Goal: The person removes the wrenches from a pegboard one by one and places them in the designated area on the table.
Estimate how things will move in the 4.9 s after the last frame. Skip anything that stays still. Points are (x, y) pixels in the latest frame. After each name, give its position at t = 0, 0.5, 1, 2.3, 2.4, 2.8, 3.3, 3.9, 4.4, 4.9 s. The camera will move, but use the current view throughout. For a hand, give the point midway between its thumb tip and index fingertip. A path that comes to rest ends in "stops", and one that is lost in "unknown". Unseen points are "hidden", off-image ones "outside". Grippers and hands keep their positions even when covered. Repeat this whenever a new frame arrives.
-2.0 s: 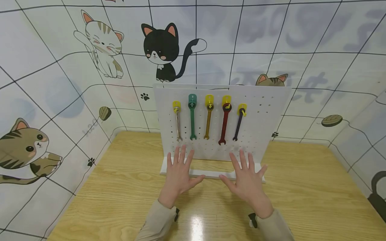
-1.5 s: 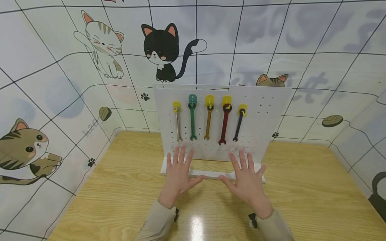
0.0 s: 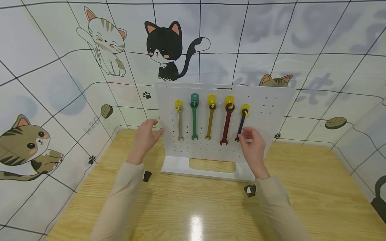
purple wrench: (241, 125) (241, 125) (241, 125) (242, 133) (242, 135) (243, 138) (246, 137) (249, 133) (254, 142) (261, 159)
left hand: (162, 126) (162, 116) stops
right hand: (244, 132) (244, 130) (243, 129) (244, 138) (244, 139) (244, 141) (248, 139) (250, 134) (255, 144) (261, 162)

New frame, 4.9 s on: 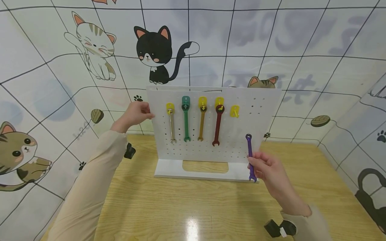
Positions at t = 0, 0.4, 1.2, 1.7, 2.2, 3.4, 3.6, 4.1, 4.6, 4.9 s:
purple wrench: (251, 157) (256, 171) (270, 195) (272, 200) (270, 201) (268, 202) stops
right hand: (251, 160) (257, 174) (271, 196) (273, 203) (273, 206) (276, 205) (276, 200) (266, 183) (254, 169) (246, 160)

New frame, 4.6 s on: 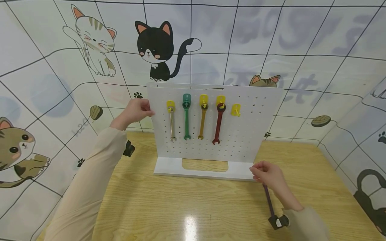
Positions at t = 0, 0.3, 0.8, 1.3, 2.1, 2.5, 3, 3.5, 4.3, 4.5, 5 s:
red wrench: (218, 124) (218, 124) (218, 124) (218, 124) (219, 125) (220, 127) (220, 131) (220, 135) (223, 136) (223, 134) (225, 138)
right hand: (254, 169) (247, 160) (234, 147) (224, 135) (220, 133) (221, 136) (222, 140) (222, 144) (225, 142) (225, 141) (227, 146)

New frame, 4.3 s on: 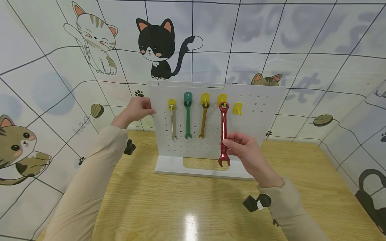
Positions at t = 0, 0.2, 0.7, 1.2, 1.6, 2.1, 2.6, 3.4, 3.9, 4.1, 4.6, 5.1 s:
red wrench: (224, 135) (224, 132) (226, 137) (228, 149) (230, 156) (233, 167) (244, 176) (267, 189) (278, 197) (280, 199) (280, 202) (281, 203)
right hand: (226, 141) (226, 140) (228, 145) (230, 156) (232, 163) (235, 173) (246, 181) (268, 194) (280, 202) (282, 203) (284, 205) (286, 208)

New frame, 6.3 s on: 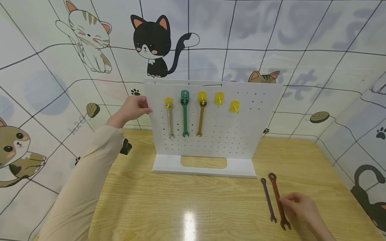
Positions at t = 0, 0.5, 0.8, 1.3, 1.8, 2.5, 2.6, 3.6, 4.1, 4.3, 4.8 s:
right hand: (284, 201) (278, 187) (272, 179) (262, 167) (250, 157) (234, 147) (232, 145) (208, 130) (205, 126) (203, 126) (197, 129)

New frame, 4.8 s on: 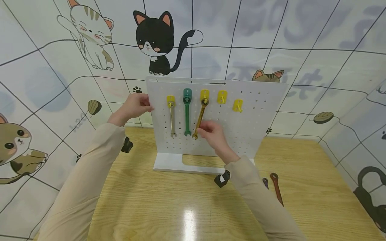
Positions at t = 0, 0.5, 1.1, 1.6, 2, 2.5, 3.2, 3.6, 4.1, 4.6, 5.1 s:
gold wrench: (200, 119) (201, 125) (200, 128) (200, 127) (200, 125) (201, 128) (204, 145) (207, 151) (212, 159) (222, 165) (235, 172)
right hand: (200, 129) (200, 135) (200, 139) (200, 138) (199, 135) (200, 140) (204, 156) (207, 162) (212, 169) (222, 174) (236, 180)

